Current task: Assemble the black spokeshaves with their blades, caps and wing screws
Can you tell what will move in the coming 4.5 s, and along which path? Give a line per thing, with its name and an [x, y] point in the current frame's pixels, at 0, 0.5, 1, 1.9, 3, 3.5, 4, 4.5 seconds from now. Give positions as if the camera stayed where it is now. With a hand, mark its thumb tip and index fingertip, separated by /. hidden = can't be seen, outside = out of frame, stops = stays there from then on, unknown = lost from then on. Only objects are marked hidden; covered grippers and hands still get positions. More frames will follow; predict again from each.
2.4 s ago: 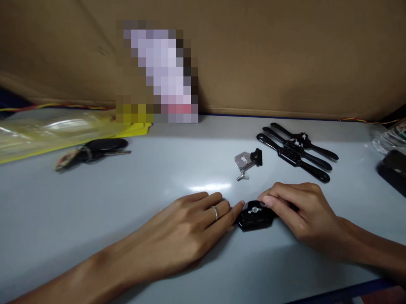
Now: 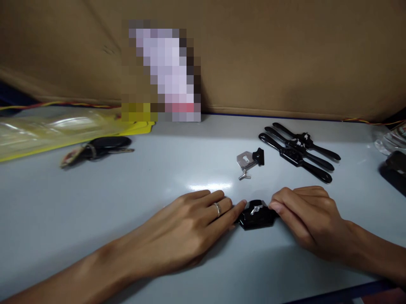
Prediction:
black spokeshave with blade and cap: [256, 215] [256, 215] [256, 216] [255, 216] [255, 217] [255, 224] [255, 225] [257, 208]
silver wing screw: [256, 209] [257, 209] [256, 209] [256, 209] [256, 210] [258, 217] [260, 216] [258, 201]
left hand: [229, 217]/[246, 204] [228, 216]/[247, 204] [231, 218]/[247, 204] [229, 217]/[246, 204] [228, 218]/[246, 205] [231, 224]/[251, 212] [232, 224]/[250, 213] [220, 209]/[243, 198]
right hand: [275, 202]/[276, 218] [275, 201]/[276, 217] [272, 202]/[263, 209] [272, 215]/[267, 226] [268, 215]/[266, 223] [264, 218]/[265, 230] [261, 218]/[262, 222] [280, 208]/[273, 202]

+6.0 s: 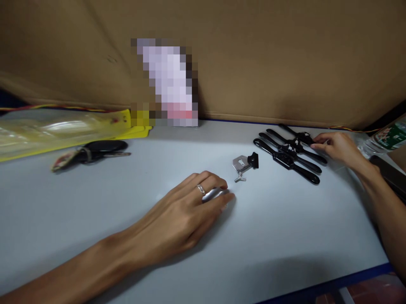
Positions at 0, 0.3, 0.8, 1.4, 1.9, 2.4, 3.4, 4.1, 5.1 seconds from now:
black spokeshave with blade and cap: [304, 139] [302, 138] [298, 144] stops
black spokeshave with blade and cap: [289, 151] [289, 151] [289, 151] [285, 160] [285, 160] [284, 161] [255, 189] [263, 186] [249, 197]
left hand: [215, 203]/[233, 198] [215, 203]/[233, 198] [215, 203]/[232, 199] [216, 200]/[232, 200] [217, 201]/[233, 201] [216, 202]/[234, 198] [227, 203]/[213, 220] [246, 231]/[243, 250] [212, 178]/[191, 215]
right hand: [312, 145]/[313, 145] [312, 144]/[309, 144] [309, 150]/[307, 151] [300, 172]/[305, 175] [298, 174]/[304, 177] [298, 174]/[306, 174] [292, 180]/[268, 175] [246, 225]/[242, 244] [266, 210]/[274, 207]

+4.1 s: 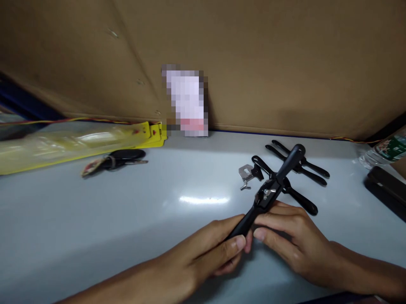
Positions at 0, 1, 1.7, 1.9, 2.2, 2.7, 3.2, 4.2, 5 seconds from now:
black spokeshave with blade and cap: [268, 194] [254, 204] [288, 161] [304, 150] [290, 164] [287, 169] [289, 172] stops
left hand: [252, 236]/[248, 256] [222, 186]/[202, 220] [222, 178]/[228, 204] [223, 180]/[227, 209] [224, 183]/[227, 210] [224, 183]/[226, 211] [224, 183]/[226, 210] [226, 184]/[228, 209] [230, 186]/[228, 211]
right hand: [252, 232]/[248, 249] [269, 217]/[278, 215] [297, 172]/[303, 179] [308, 160]/[317, 167] [295, 172]/[303, 177] [297, 176]/[300, 180] [301, 180]/[309, 187] [294, 198]/[299, 199] [291, 193]/[294, 199]

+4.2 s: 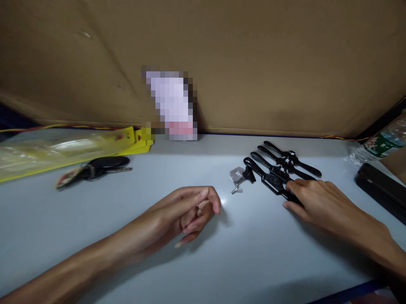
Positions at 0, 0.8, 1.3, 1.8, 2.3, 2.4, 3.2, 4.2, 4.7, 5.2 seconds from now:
black spokeshave body: [274, 183] [270, 182] [245, 224] [242, 242] [238, 248] [241, 247] [246, 237] stops
slotted steel blade: [237, 175] [237, 175] [237, 175] [237, 175] [237, 175] [237, 176] [252, 192] [251, 186] [247, 223] [247, 226]
small black cap plate: [249, 174] [249, 174] [249, 174] [249, 174] [247, 175] [248, 176] [262, 189] stops
silver wing screw: [237, 189] [237, 189] [237, 189] [237, 189] [237, 189] [239, 188] [270, 206] stops
left hand: [213, 189]/[217, 216] [217, 192]/[217, 217] [203, 194]/[208, 201] [224, 226]/[219, 239] [228, 250]/[222, 247] [233, 256]/[225, 243] [226, 239]/[222, 239] [225, 236]/[227, 233] [227, 234]/[224, 234] [226, 235]/[224, 235]
right hand: [288, 199]/[292, 200] [284, 194]/[287, 200] [271, 227]/[273, 233] [269, 234]/[271, 239] [239, 190]/[242, 168] [232, 189]/[238, 173] [268, 185]/[264, 178] [256, 184]/[253, 189] [253, 219]/[260, 229] [255, 215]/[262, 228]

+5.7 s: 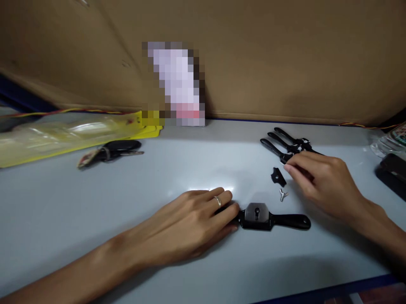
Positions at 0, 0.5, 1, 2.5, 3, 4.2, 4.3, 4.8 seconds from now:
small black cap plate: [278, 177] [277, 175] [278, 176] [278, 175] [275, 187] [257, 217] stops
silver wing screw: [283, 194] [283, 194] [283, 194] hidden hidden [297, 178] [296, 179] [289, 185]
left hand: [234, 218]/[236, 216] [234, 218]/[238, 214] [233, 218]/[238, 214] [233, 218]/[239, 212] [233, 218]/[239, 212] [235, 221]/[234, 219] [235, 221]/[238, 214] [236, 224]/[254, 197]
right hand: [289, 166]/[287, 176] [283, 179]/[278, 169] [278, 180]/[276, 174] [284, 180]/[286, 185] [278, 187]/[284, 191] [309, 180]/[302, 184] [309, 179]/[304, 186] [294, 181]/[294, 184]

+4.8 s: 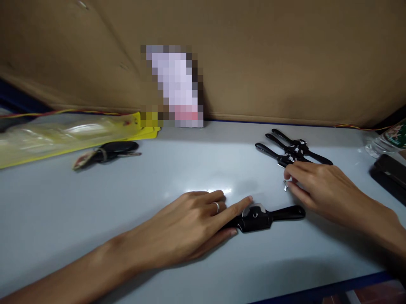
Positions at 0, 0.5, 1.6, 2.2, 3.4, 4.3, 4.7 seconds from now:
silver wing screw: [286, 186] [285, 187] [275, 194] [257, 212] [253, 206] stops
left hand: [234, 224]/[252, 198] [234, 224]/[252, 199] [234, 221]/[229, 218] stops
right hand: [291, 182]/[291, 185] [297, 187]/[289, 192] [274, 193]/[272, 198] [255, 208]/[256, 214] [254, 199]/[255, 211] [249, 207]/[246, 211] [251, 200]/[255, 209]

